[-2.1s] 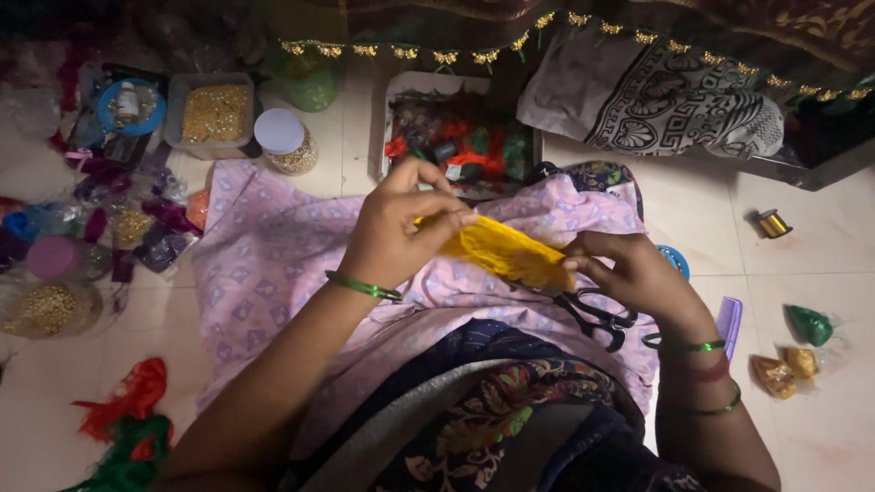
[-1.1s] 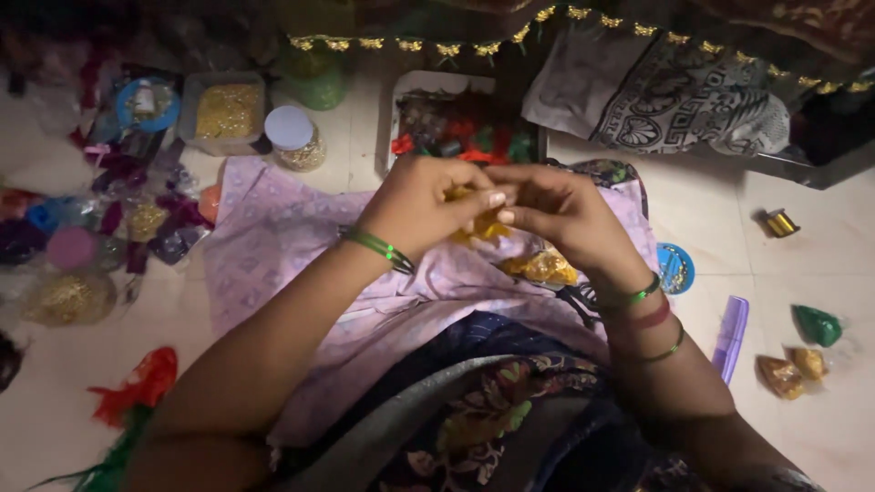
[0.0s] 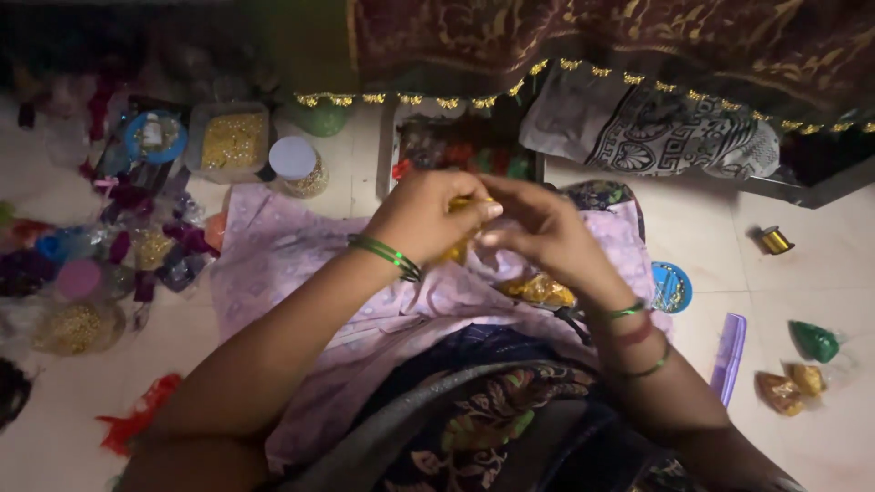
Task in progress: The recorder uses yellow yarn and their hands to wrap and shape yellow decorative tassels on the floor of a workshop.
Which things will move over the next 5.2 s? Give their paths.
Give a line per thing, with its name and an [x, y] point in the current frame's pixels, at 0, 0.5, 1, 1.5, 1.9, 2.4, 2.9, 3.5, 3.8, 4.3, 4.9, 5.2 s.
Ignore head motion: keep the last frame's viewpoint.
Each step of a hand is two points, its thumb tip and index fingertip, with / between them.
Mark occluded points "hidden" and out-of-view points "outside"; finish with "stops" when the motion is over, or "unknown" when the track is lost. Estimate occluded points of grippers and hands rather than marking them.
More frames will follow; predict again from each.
yellow yarn bundle: [468, 232] [506, 243] [512, 244] [504, 235] [497, 249] [521, 252] [493, 274] [539, 264] [580, 265] [563, 260] stops
purple comb: [727, 358] [727, 358] [727, 358] [727, 358] [727, 358] [727, 358] [727, 358] [727, 358] [737, 344] [741, 339] [684, 254] [693, 229]
left hand: [494, 212]/[482, 212] [458, 229]/[452, 232] [486, 231]/[476, 225] [490, 247]/[481, 240] [485, 240]/[483, 221] [472, 236]/[470, 227] [498, 249]/[492, 253] [498, 224]/[499, 245] [515, 232]/[518, 249] [511, 228]/[514, 244] [532, 240]/[535, 255] [533, 261]/[534, 270]
right hand: [490, 234]/[483, 185] [576, 226]/[570, 229] [558, 253]/[544, 237] [568, 236]/[570, 211] [544, 257]/[536, 258] [610, 247]/[601, 249] [520, 281]/[512, 269] [646, 244]/[642, 242] [704, 235]/[701, 230] [701, 355]/[735, 355] [650, 289]/[668, 275] [680, 267]/[684, 268]

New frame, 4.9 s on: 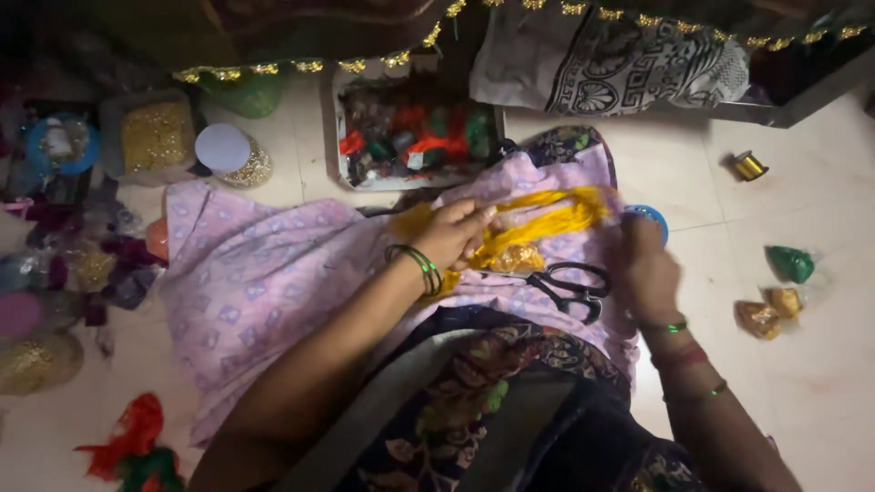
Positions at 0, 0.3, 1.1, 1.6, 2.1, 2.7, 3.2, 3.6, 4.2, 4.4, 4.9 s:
yellow yarn bundle: [520, 225] [520, 230] [512, 226] [508, 231] [503, 237] [504, 227] [510, 239] [502, 236] [510, 233] [516, 241] [524, 252]
purple comb: [629, 216] [634, 189] [615, 183] [613, 186] [604, 206] [616, 203] [669, 191] [692, 175] [656, 180] [626, 206] [665, 198]
left hand: [490, 212]/[495, 228] [494, 234]/[497, 243] [485, 228]/[488, 239] [482, 237]/[487, 241] [471, 236]/[474, 246] [462, 227]/[465, 239] [472, 251]/[473, 260] [463, 247]/[464, 259] [459, 246]/[461, 256] [483, 257]/[485, 266] [483, 268]/[482, 275]
right hand: [619, 245]/[636, 227] [646, 218]/[651, 219] [615, 220]/[628, 225] [633, 214]/[637, 224] [633, 225]/[637, 222] [629, 224]/[633, 220] [671, 224]/[668, 225] [667, 213]/[666, 212] [648, 237]/[652, 236] [644, 242]/[649, 240] [670, 239]/[671, 237]

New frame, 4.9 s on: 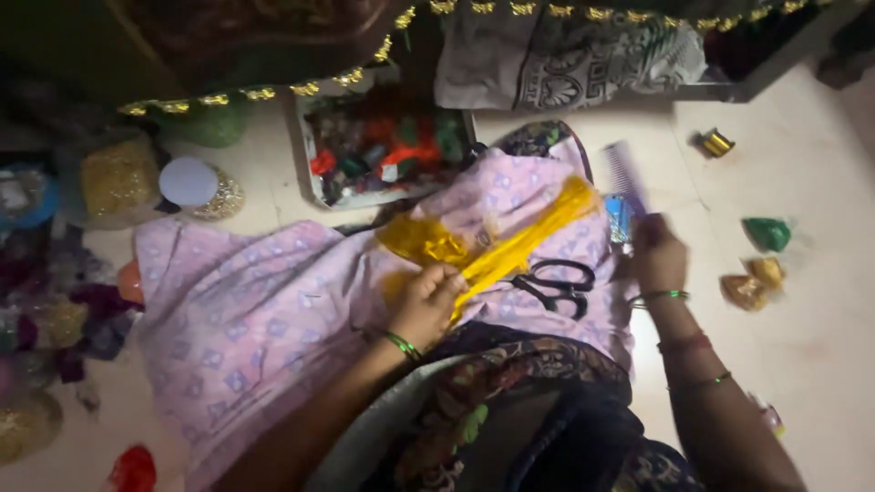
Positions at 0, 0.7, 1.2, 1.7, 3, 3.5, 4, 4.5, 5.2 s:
yellow yarn bundle: [498, 256] [485, 247] [490, 245] [485, 247] [436, 240] [458, 234] [454, 227] [445, 233] [461, 253]
purple comb: [628, 186] [663, 169] [594, 171] [663, 170] [624, 256] stops
left hand: [459, 276]/[459, 284] [438, 261]/[439, 272] [449, 265]/[454, 271] [446, 259]/[451, 268] [446, 270]/[449, 276] [425, 233]/[429, 243] [413, 220]/[421, 233] [404, 234]/[412, 244] [406, 248]/[412, 259]
right hand: [641, 223]/[643, 221] [657, 205]/[656, 205] [600, 210]/[606, 208] [647, 193]/[645, 199] [472, 269]/[457, 250] [517, 152]/[519, 148] [525, 152]/[524, 152] [515, 159]/[521, 157] [557, 220]/[558, 234]

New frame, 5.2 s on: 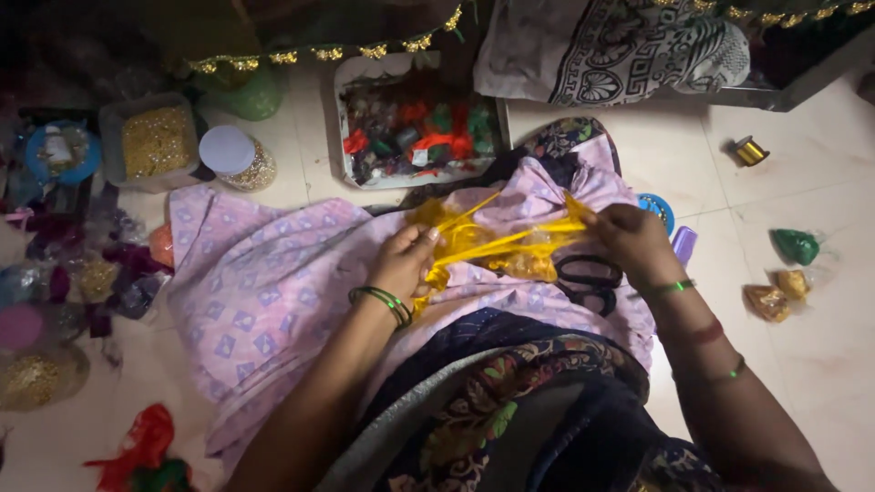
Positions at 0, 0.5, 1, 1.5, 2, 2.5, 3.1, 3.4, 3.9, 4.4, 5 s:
yellow yarn bundle: [489, 243] [510, 273] [515, 258] [468, 262] [403, 252] [359, 282] [360, 237] [360, 214] [426, 173] [472, 166] [670, 183]
left hand: [435, 233]/[440, 245] [452, 244]/[457, 256] [471, 233]/[477, 240] [426, 232]/[431, 240] [370, 177]/[378, 182] [341, 268]/[347, 265] [391, 130]/[397, 156] [336, 97]/[348, 113] [234, 143]/[238, 151] [306, 161]/[304, 174] [638, 324]/[648, 326]
right hand: [590, 217]/[589, 231] [627, 299]/[628, 306] [629, 250]/[627, 229] [552, 259]/[540, 243] [623, 288]/[631, 251] [499, 248]/[492, 250] [470, 173]/[459, 161] [431, 214]/[421, 216] [613, 132]/[608, 165] [628, 113]/[610, 126] [866, 47]/[828, 56]

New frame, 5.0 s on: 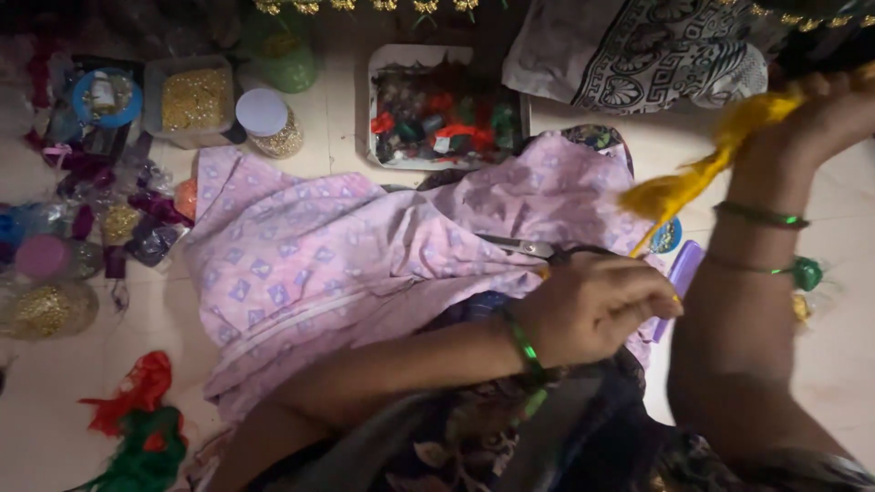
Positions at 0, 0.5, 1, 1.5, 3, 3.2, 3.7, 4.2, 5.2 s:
yellow yarn bundle: [690, 180] [637, 144] [504, 193] [487, 172] [477, 203] [477, 205] [470, 207] [462, 171] [469, 169]
left hand: [655, 305]/[665, 308] [511, 174]/[519, 173] [446, 118]/[460, 132] [443, 186]/[441, 197] [451, 213]/[447, 217] [449, 215]/[445, 218] [447, 216]/[442, 219] [455, 199]/[451, 193] [416, 181]/[422, 165]
right hand: outside/[855, 75] outside/[873, 52] [598, 147]/[576, 154] [586, 96]/[587, 120] [549, 144]/[540, 140] [562, 154]/[555, 150] [561, 160]/[555, 153] [475, 184]/[466, 158] [693, 172]/[679, 182]

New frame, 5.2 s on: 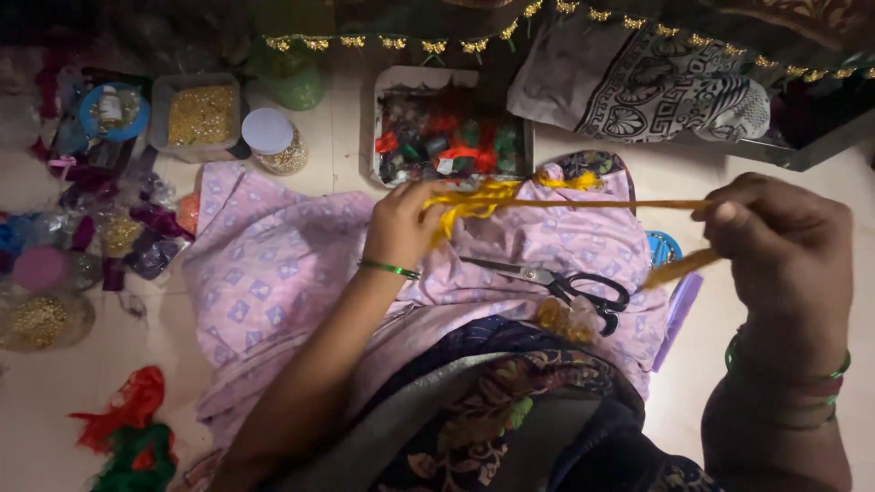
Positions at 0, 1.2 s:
yellow yarn bundle: [492, 200] [510, 209]
left hand: [438, 208]/[445, 192] [465, 231]/[466, 219]
right hand: [714, 214]/[700, 223] [802, 143]/[787, 165]

